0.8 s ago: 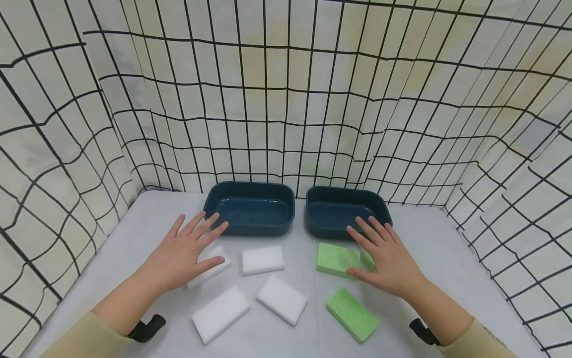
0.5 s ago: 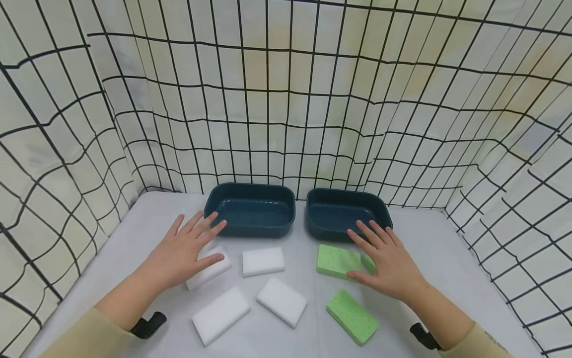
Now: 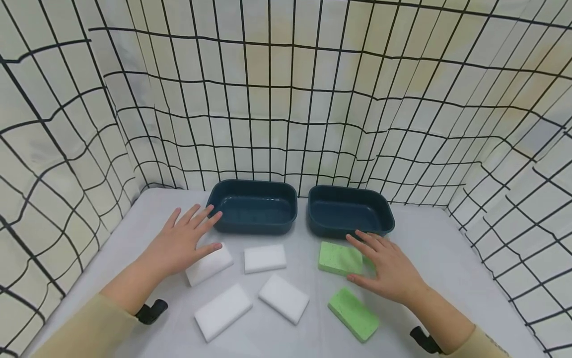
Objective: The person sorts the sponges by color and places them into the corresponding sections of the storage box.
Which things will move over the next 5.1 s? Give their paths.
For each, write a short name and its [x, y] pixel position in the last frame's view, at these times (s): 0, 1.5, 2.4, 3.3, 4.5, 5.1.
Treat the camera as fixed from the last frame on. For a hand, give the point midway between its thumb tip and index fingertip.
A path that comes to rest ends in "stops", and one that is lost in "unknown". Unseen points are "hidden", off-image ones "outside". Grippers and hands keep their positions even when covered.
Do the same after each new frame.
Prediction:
green sponge: [354, 314] [353, 312] [355, 309] [350, 273] [305, 222] [276, 208]
left hand: [211, 229] [201, 202] [207, 204] unknown
right hand: [336, 255] [340, 311] [341, 308] [345, 276] [302, 226] [273, 210]

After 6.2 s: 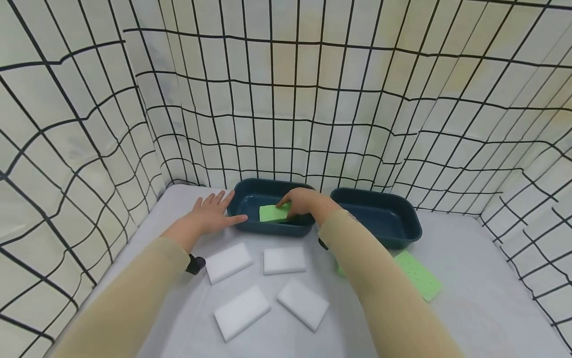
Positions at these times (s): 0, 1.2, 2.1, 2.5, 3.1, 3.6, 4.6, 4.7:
green sponge: [274, 213] [285, 220] stops
green sponge: [341, 270] [341, 270] [341, 270] [341, 270] [341, 270] [377, 278] stops
right hand: [270, 212] [276, 201] [325, 230] [350, 254] [362, 265] stops

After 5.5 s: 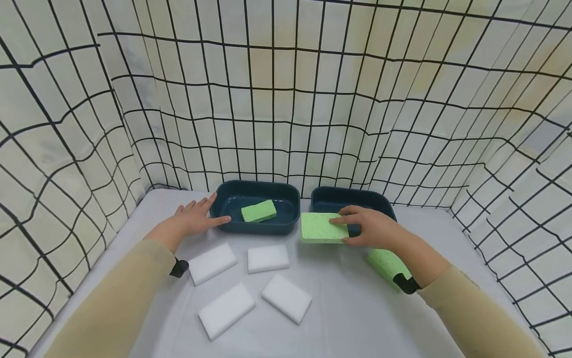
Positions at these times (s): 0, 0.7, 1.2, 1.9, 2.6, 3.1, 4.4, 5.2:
green sponge: [324, 228] [286, 204] [275, 210] [261, 212] [252, 213] [244, 212] stops
right hand: [326, 231] [287, 205] [273, 212] [261, 215] [252, 217] [243, 216] [256, 208] [322, 229]

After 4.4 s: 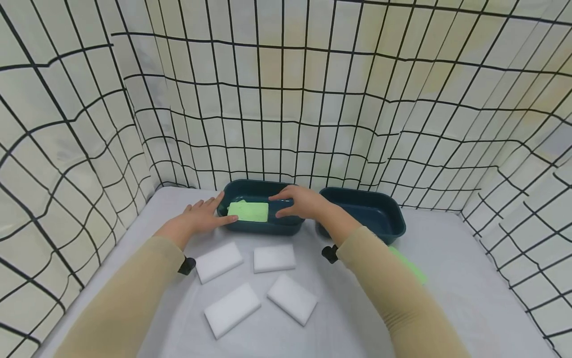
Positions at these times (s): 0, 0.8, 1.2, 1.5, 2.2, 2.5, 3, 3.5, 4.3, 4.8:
green sponge: [410, 266] [410, 266] [410, 266] [410, 266] [401, 270] [400, 269] [397, 269] [363, 242] [288, 197] [280, 201]
right hand: [262, 208] [328, 230] [373, 252] [378, 262] [380, 269] [381, 269] [378, 265] [348, 239] [277, 194] [268, 199]

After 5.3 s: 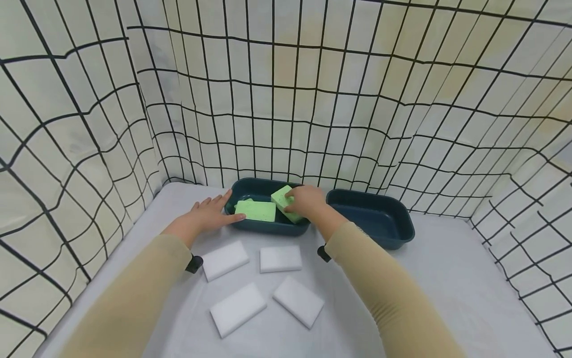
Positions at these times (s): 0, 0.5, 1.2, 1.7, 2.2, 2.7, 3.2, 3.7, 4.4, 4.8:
right hand: [274, 202] [274, 202] [286, 195] [315, 199] [361, 208] [392, 216] [394, 220] stops

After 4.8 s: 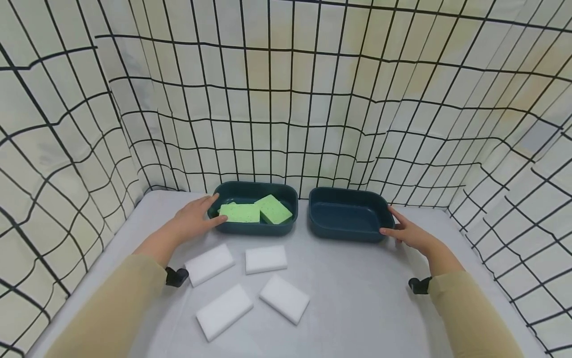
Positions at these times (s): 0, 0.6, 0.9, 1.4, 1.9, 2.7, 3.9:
white sponge: [284, 299] [284, 299] [284, 299] [284, 299] [288, 301] [288, 301] [313, 238]
left hand: [213, 205] [233, 234] [252, 258] [271, 284] [275, 295] [272, 296] [299, 240]

